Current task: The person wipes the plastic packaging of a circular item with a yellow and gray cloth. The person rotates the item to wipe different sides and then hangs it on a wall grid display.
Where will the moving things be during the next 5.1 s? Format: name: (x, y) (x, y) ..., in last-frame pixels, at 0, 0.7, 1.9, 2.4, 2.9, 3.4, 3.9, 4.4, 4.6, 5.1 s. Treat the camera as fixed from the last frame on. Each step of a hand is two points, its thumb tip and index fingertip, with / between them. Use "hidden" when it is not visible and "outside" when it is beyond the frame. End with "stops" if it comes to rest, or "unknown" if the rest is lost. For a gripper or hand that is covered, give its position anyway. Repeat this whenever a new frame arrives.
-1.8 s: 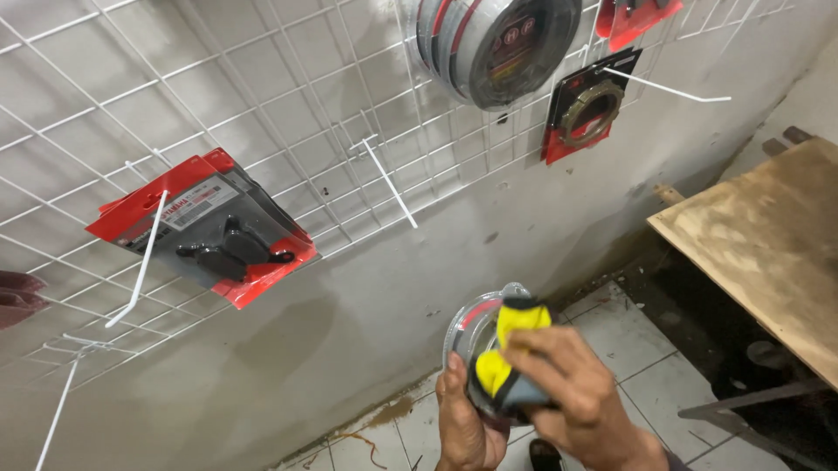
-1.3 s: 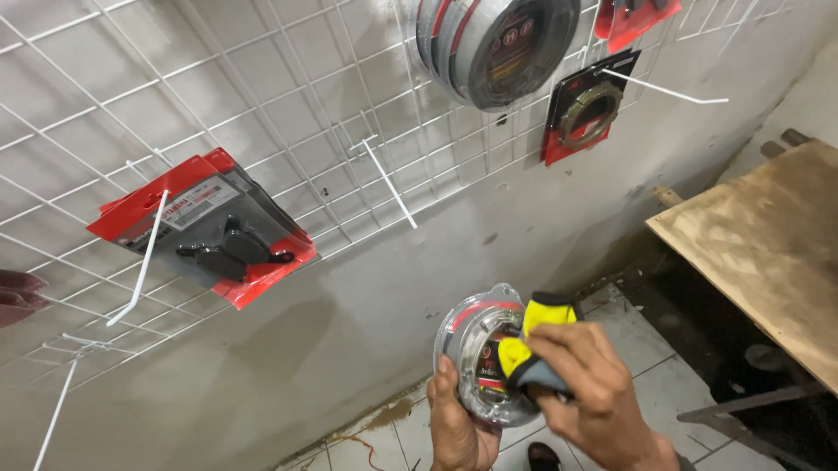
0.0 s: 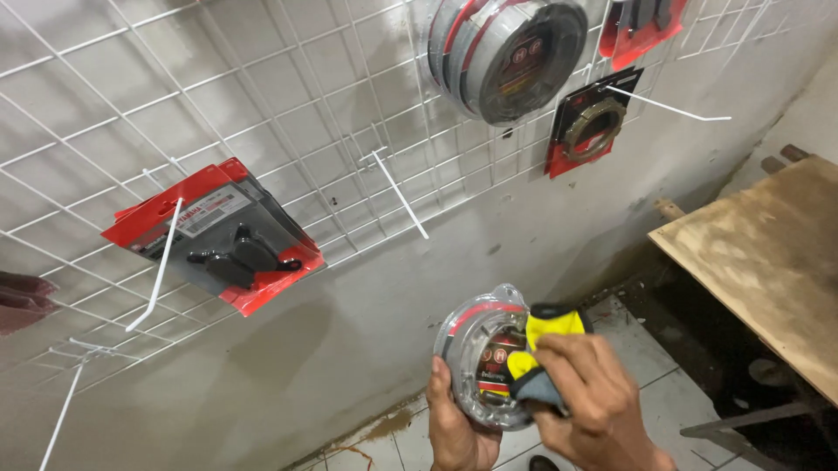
round brake shoe pack in clear plastic: (491, 361) (515, 389) (522, 412) (522, 427) (487, 377) (482, 374) (481, 376) (501, 414) (508, 403) (465, 368)
yellow and gray cloth: (545, 353) (607, 393) (583, 396) (561, 375) (557, 430) (544, 424) (555, 399) (543, 364) (556, 382) (580, 380)
left hand: (434, 365)/(479, 334) (477, 409)/(490, 351) (513, 448)/(513, 406) (525, 450)/(531, 420) (475, 418)/(466, 381) (473, 422)/(462, 397) (473, 421)/(460, 392) (520, 444)/(514, 386) (510, 449)/(494, 393) (434, 406)/(420, 380)
right hand: (536, 402)/(529, 358) (610, 370)/(601, 375) (583, 378)/(564, 360) (558, 398)/(545, 374) (570, 400)/(542, 404) (547, 407)/(530, 405) (550, 380)/(541, 391) (536, 401)/(530, 367) (546, 380)/(538, 355) (604, 356)/(593, 366)

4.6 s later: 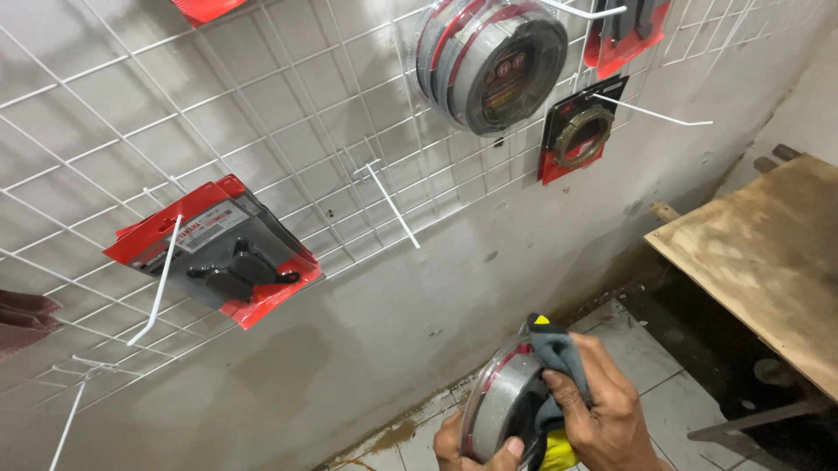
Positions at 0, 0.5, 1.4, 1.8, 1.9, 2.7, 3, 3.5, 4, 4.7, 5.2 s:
round brake shoe pack in clear plastic: (508, 403) (466, 369) (480, 386) (475, 418) (482, 406) (503, 416) (499, 417) (518, 454) (492, 431) (461, 366) (465, 352)
yellow and gray cloth: (555, 382) (579, 380) (522, 336) (493, 380) (522, 364) (574, 368) (561, 370) (562, 412) (549, 392) (532, 388) (536, 385)
left hand: (510, 448)/(495, 393) (435, 406)/(422, 381) (447, 403)/(470, 376) (494, 437)/(490, 379) (484, 436)/(488, 420) (467, 449)/(463, 396) (467, 453)/(480, 403) outside/(510, 438) (457, 453)/(484, 413) (434, 401)/(435, 350) (451, 396)/(431, 346)
right hand: (545, 379)/(538, 355) (603, 356)/(592, 366) (552, 344)/(526, 291) (501, 403)/(481, 377) (519, 353)/(513, 352) (560, 359)/(553, 366) (548, 345)/(545, 347) (535, 397)/(518, 396) (515, 374)/(511, 379) (526, 383)/(513, 392) (538, 366)/(523, 384)

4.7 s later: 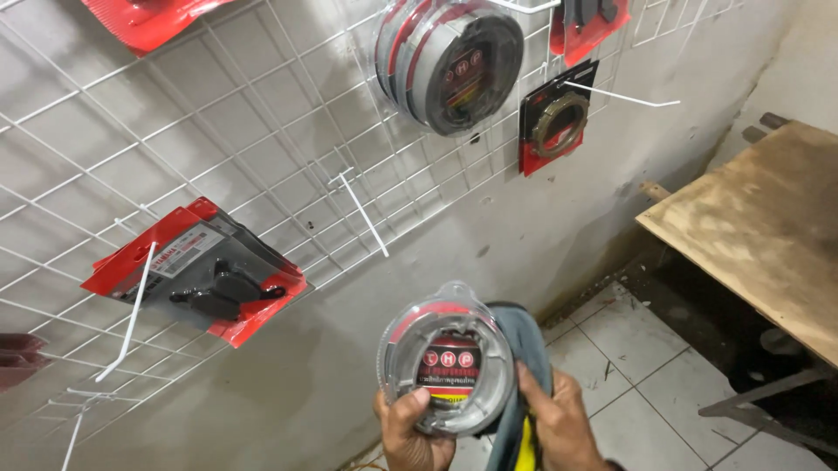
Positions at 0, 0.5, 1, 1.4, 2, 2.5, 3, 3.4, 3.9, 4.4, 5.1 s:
round brake shoe pack in clear plastic: (446, 365) (449, 350) (473, 350) (451, 326) (488, 405) (451, 340) (472, 359) (455, 337) (459, 342) (451, 354) (467, 379)
yellow and gray cloth: (522, 379) (528, 376) (553, 355) (512, 373) (544, 365) (519, 369) (542, 374) (505, 396) (524, 374) (498, 326) (503, 351)
left hand: (421, 402)/(421, 350) (438, 395)/(416, 347) (441, 367)/(457, 321) (422, 353)/(427, 318) (456, 413)/(478, 374) (430, 380)/(435, 332) (439, 375)/(451, 340) (430, 363)/(439, 341) (437, 374)/(444, 344) (450, 386)/(450, 357) (471, 405)/(469, 372)
right hand: (516, 376)/(504, 386) (528, 357)/(515, 376) (525, 300)/(514, 317) (510, 371)/(496, 365) (485, 335)/(492, 348) (517, 334)/(499, 354) (508, 301)/(507, 319) (507, 371)/(495, 352) (526, 346)/(515, 347) (485, 378)/(481, 343) (497, 392)/(461, 366)

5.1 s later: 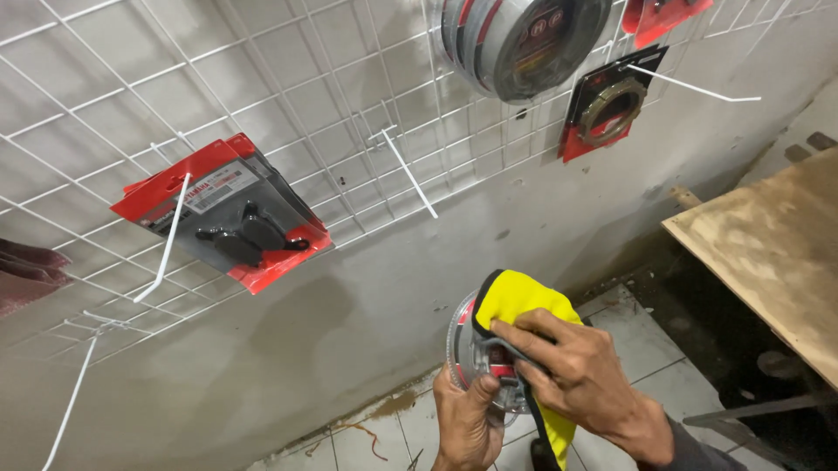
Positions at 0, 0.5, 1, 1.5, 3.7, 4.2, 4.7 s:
round brake shoe pack in clear plastic: (491, 357) (489, 342) (493, 338) (495, 345) hidden hidden (460, 369)
yellow and gray cloth: (532, 334) (537, 346) (577, 379) (521, 351) (575, 330) (571, 329) (590, 305)
left hand: (494, 383)/(492, 351) (490, 384)/(485, 350) (464, 373)/(471, 327) (460, 371)/(475, 350) unknown
right hand: (519, 374)/(487, 344) (523, 391)/(499, 348) (579, 334)/(565, 308) (523, 390)/(519, 346) (571, 321)/(558, 326) (565, 333)/(545, 321) (631, 283)/(623, 235)

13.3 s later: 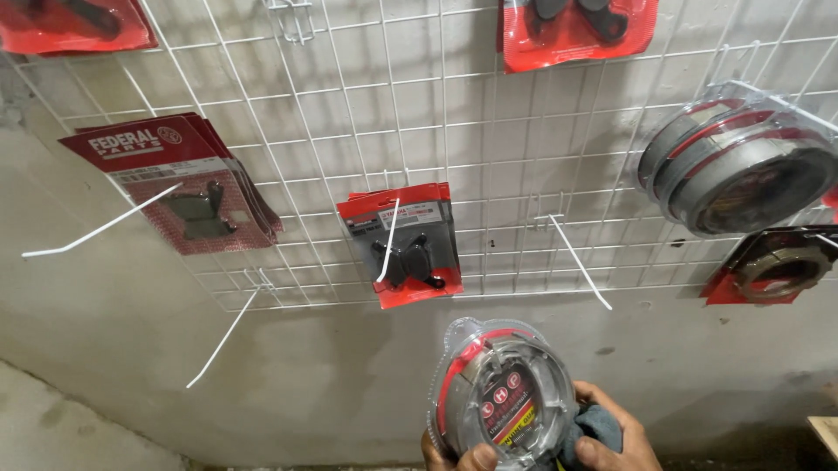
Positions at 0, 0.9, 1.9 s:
round brake shoe pack in clear plastic: (505, 402) (475, 393) (414, 441)
yellow and gray cloth: (592, 434) (558, 421) hidden
left hand: (493, 450)/(463, 373) (453, 446)/(409, 366) (369, 379)/(383, 373)
right hand: (578, 447)/(558, 387) (527, 434)/(521, 377) unknown

